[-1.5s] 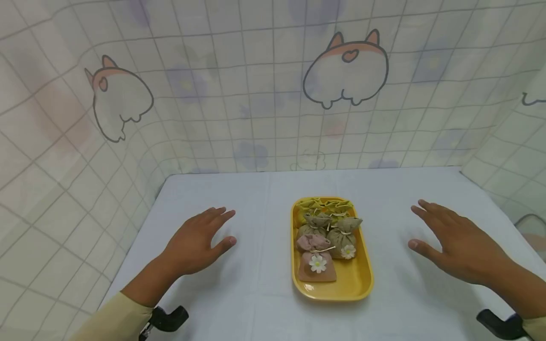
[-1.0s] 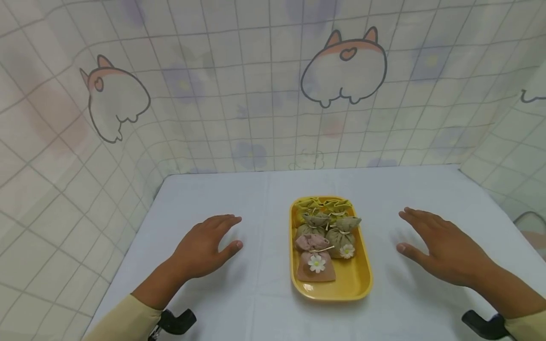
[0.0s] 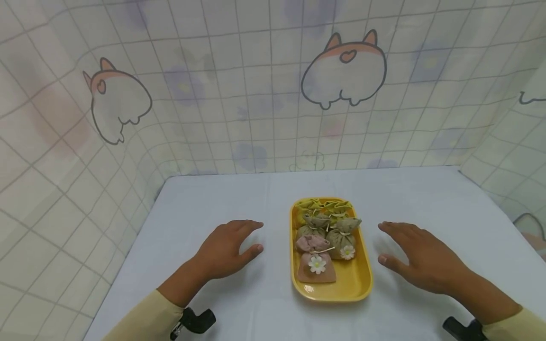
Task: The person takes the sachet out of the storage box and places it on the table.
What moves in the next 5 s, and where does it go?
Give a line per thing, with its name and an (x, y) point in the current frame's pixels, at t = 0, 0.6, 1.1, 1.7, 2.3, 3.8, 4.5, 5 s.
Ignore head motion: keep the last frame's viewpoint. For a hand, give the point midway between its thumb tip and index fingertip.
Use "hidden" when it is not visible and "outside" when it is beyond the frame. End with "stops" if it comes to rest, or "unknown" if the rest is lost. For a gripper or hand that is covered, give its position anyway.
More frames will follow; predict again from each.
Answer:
pink sachet with white flower: (317, 262) (317, 262) (317, 262) (317, 262) (317, 262) (318, 262) (313, 244) (290, 232)
left hand: (263, 233) (274, 236) (288, 237) (298, 241) (300, 243) (306, 243) (298, 226) (287, 213)
right hand: (372, 239) (360, 245) (357, 248) stops

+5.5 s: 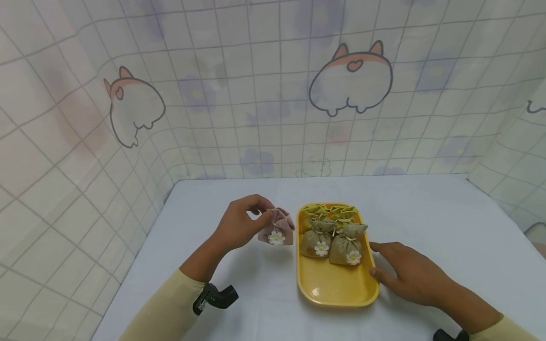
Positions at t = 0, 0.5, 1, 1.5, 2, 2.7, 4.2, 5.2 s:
pink sachet with white flower: (276, 229) (255, 225) (241, 224) (231, 225) (232, 230) stops
left hand: (273, 211) (251, 208) (233, 207) (223, 209) (223, 210) (245, 216) (291, 222) (303, 221)

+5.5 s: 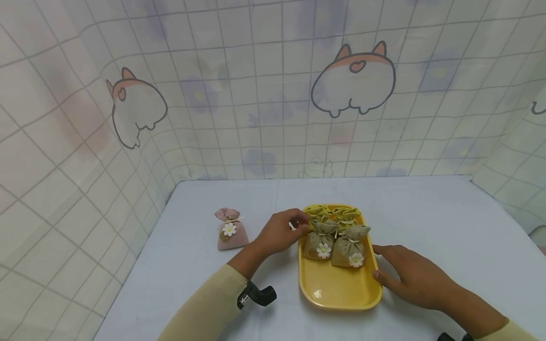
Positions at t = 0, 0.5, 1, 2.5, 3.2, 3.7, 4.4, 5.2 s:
beige sachet with white flower: (319, 242) (319, 242) (322, 243) (297, 214) (274, 210) (263, 213) (260, 220) (260, 230)
left hand: (308, 223) (310, 226) (313, 225) (291, 196) (268, 192) (257, 196) (254, 204) (261, 204)

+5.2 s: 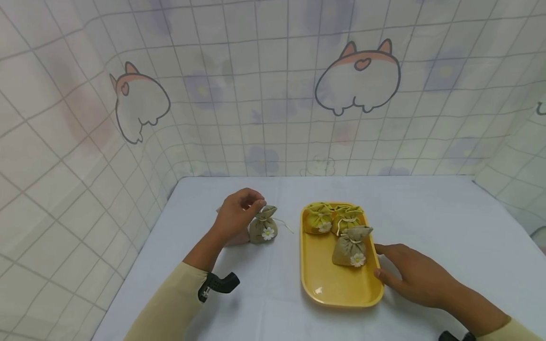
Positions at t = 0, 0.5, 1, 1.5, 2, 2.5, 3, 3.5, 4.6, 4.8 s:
beige sachet with white flower: (352, 248) (352, 248) (352, 248) (352, 248) (352, 248) (352, 248) (352, 248) (353, 250) (338, 232) (331, 225)
left hand: (264, 201) (279, 206) (295, 213) (312, 222) (327, 227) (336, 230) (343, 231) (347, 236) (331, 216) (325, 209)

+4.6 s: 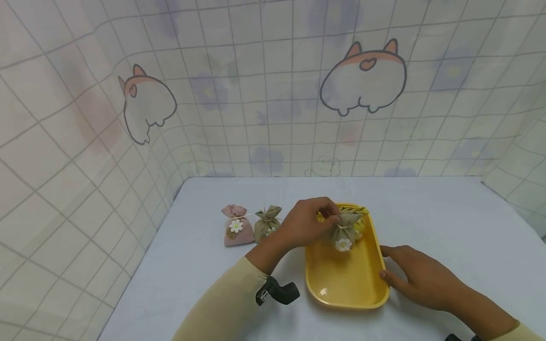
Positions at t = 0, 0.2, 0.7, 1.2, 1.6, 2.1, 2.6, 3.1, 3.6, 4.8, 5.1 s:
beige sachet with white flower: (343, 233) (335, 226) (318, 214) (301, 206) (292, 200) (290, 193) (289, 188) (286, 190) (281, 197) stops
left hand: (336, 216) (330, 210) (312, 198) (295, 190) (286, 184) (283, 177) (284, 171) (282, 174) (280, 180) (298, 192) (305, 198)

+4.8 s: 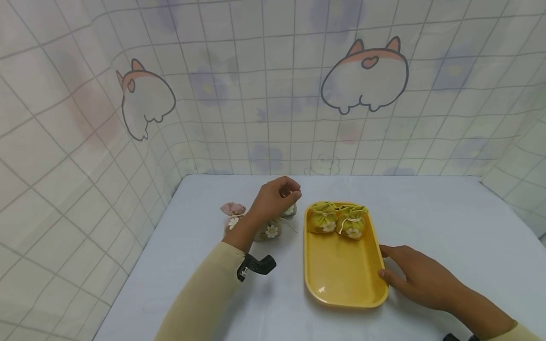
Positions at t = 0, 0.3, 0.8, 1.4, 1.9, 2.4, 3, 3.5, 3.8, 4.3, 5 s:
yellow sachet with white flower: (323, 218) (323, 218) (323, 218) (323, 218) (324, 220) (325, 217) (315, 212) (303, 215) (294, 216) (280, 223) (263, 231)
left hand: (298, 191) (305, 197) (311, 204) (312, 208) (315, 207) (316, 199) (312, 193) (298, 196) (288, 197) (274, 204) (257, 212)

